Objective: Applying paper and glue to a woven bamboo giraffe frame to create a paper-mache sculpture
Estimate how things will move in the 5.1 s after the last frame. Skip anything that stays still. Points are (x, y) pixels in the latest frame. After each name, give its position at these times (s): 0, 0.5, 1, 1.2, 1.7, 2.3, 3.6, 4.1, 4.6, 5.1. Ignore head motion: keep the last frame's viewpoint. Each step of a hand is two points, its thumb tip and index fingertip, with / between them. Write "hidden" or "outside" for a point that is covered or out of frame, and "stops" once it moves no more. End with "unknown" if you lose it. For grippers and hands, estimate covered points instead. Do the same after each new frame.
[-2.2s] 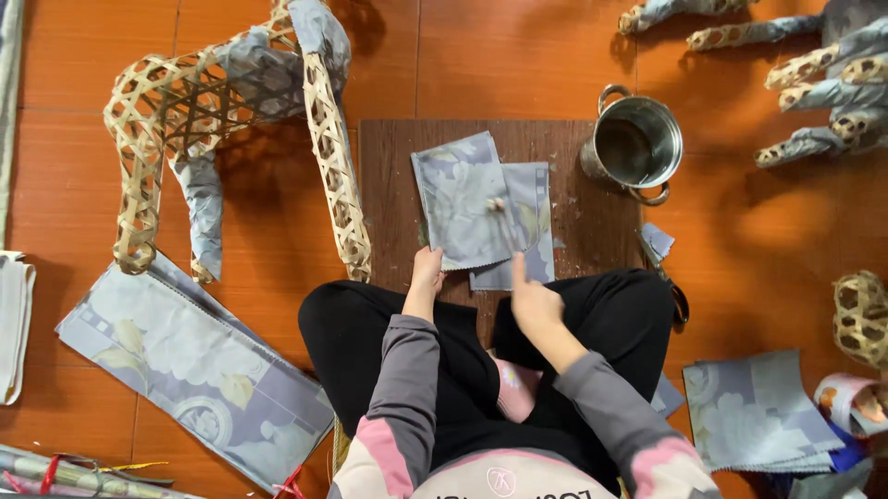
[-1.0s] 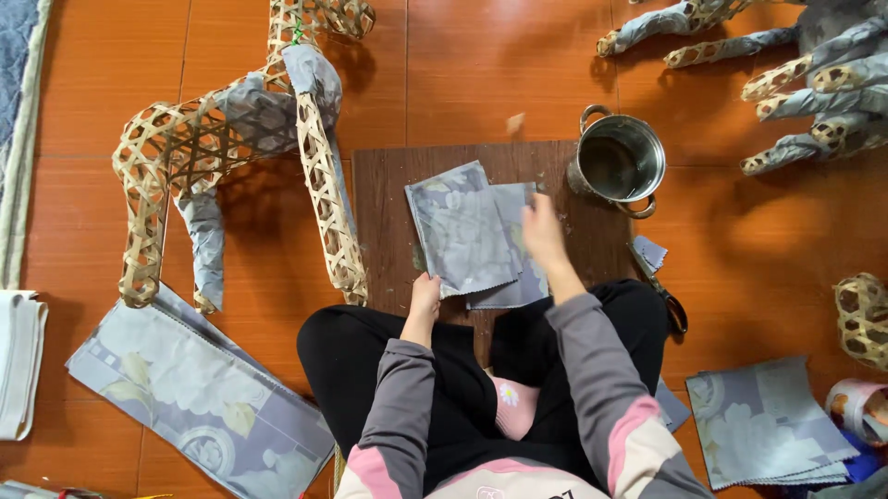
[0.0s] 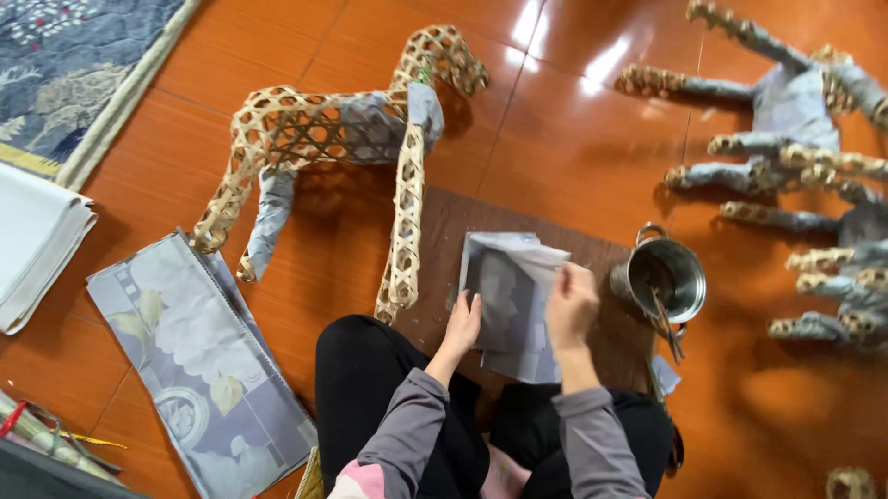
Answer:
woven bamboo giraffe frame: (354, 129) (354, 129) (361, 136) (359, 128) (366, 107) (366, 107) (366, 107) (359, 134) (356, 117) (358, 117)
large grey patterned paper sheet: (511, 284) (619, 335) (487, 302) (426, 245) (418, 172) (412, 169) (419, 189) (426, 200) (426, 190) (430, 190)
left hand: (481, 293)/(472, 291) (379, 199)/(421, 202) (418, 248)/(418, 242) (327, 177)/(385, 190) (380, 131)/(372, 111) (367, 149)/(370, 127) (380, 177)/(379, 150) (446, 163)/(433, 137) (442, 145)/(429, 113) (443, 146)/(427, 115)
right hand: (562, 274)/(561, 269) (664, 367)/(658, 357) (526, 170)/(525, 174) (460, 107)/(461, 130) (462, 92)/(462, 97) (442, 89)/(461, 79) (416, 147)/(455, 111) (440, 174)/(465, 158) (446, 188)/(432, 185) (465, 176)/(450, 178)

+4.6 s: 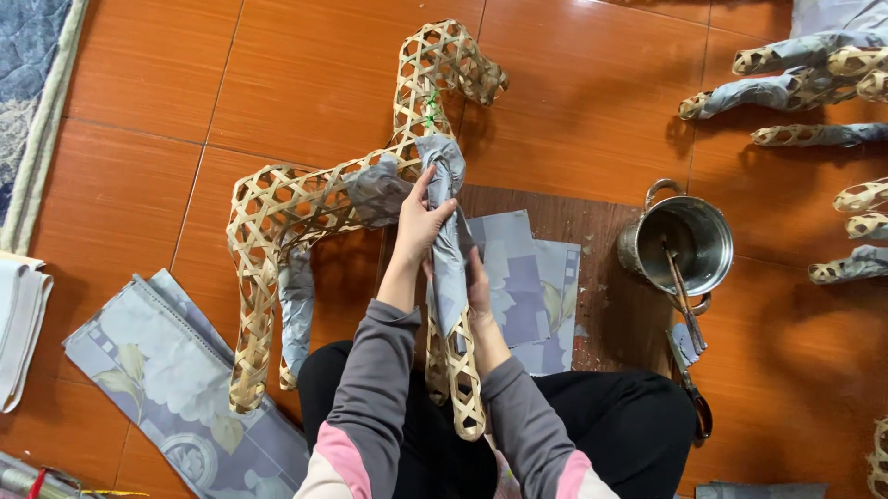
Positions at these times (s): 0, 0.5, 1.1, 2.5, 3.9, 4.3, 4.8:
small grey paper piece: hidden hidden hidden outside outside (586, 448) (526, 381)
left hand: (456, 203)/(433, 165) (457, 202)/(431, 167) (456, 199)/(427, 165) (441, 288)/(458, 289) (515, 387)/(516, 384) (568, 449)/(570, 409) (514, 358)/(516, 355)
right hand: (469, 244)/(452, 234) (490, 245)/(471, 235) (486, 240)/(475, 240) (529, 360)/(535, 339) outside (598, 465)/(609, 437) (647, 342)/(649, 337)

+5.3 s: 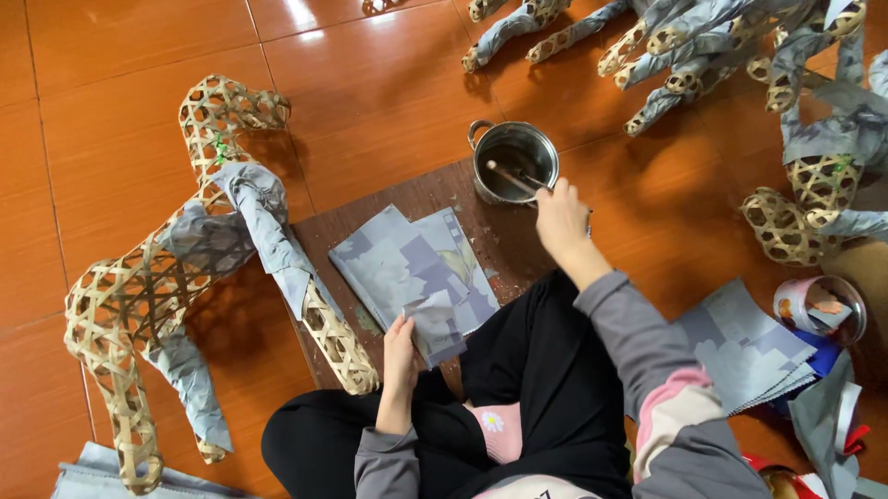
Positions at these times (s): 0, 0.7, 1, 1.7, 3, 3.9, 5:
small grey paper piece: (436, 328) (429, 308) (432, 334) (413, 365) (362, 376) (372, 362) (410, 378)
wooden glue brush: (527, 184) (473, 231) (449, 332) (464, 305) (453, 341) (439, 371) (552, 186)
left hand: (412, 315)/(413, 307) (393, 315)/(388, 292) (407, 345)/(394, 321) (394, 378)/(370, 340) (340, 383)/(330, 360) (343, 374)/(331, 351) (377, 346)/(387, 319)
right hand: (541, 204)/(543, 199) (503, 268)/(488, 264) (506, 377)/(487, 366) (514, 365)/(499, 352) (501, 389)/(492, 381) (488, 410)/(475, 406) (424, 329)/(414, 331)

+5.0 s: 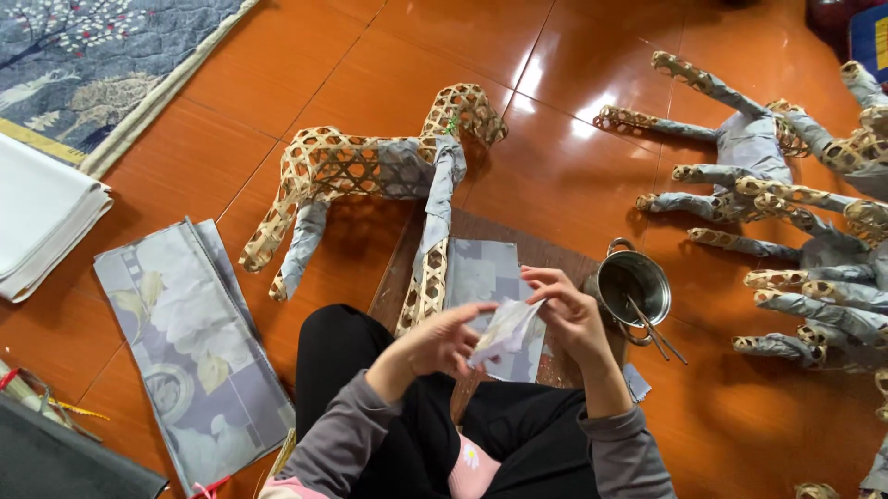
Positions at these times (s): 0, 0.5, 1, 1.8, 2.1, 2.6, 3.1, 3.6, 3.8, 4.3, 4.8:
woven bamboo giraffe frame: (391, 168) (407, 185) (434, 191) (434, 192) (433, 191) (434, 194) (436, 194) (444, 180) (444, 179) (527, 159) (527, 159)
small grey paper piece: (505, 330) (537, 241) (459, 179) (459, 184) (459, 187) (463, 192) (466, 194) (550, 145) stops
left hand: (477, 304)/(488, 297) (467, 279)/(455, 264) (459, 272)/(461, 269) (478, 201)/(473, 167) (479, 208)/(478, 173) (468, 213)/(465, 170) (464, 214)/(461, 165) (306, 235)/(291, 228) (310, 249)/(318, 251) (432, 250)/(437, 251) (466, 331)/(440, 329)
right hand: (534, 310)/(527, 306) (557, 228)/(554, 223) (475, 163)/(482, 166) (476, 175)/(482, 167) (487, 169)/(490, 158) (477, 205)/(479, 174) (472, 211)/(486, 175) (496, 310)/(496, 288) (500, 304)/(496, 282) (549, 322)/(539, 327) (651, 319)/(650, 314)

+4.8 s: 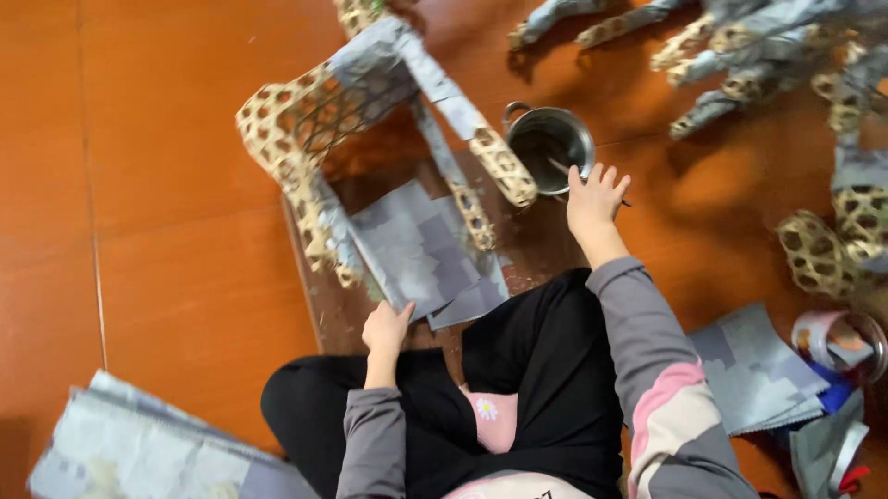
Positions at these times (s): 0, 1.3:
wooden glue brush: (572, 175) (528, 205)
wooden glue brush: (590, 182) (532, 205)
right hand: (574, 185)/(571, 177) (538, 236)/(531, 223)

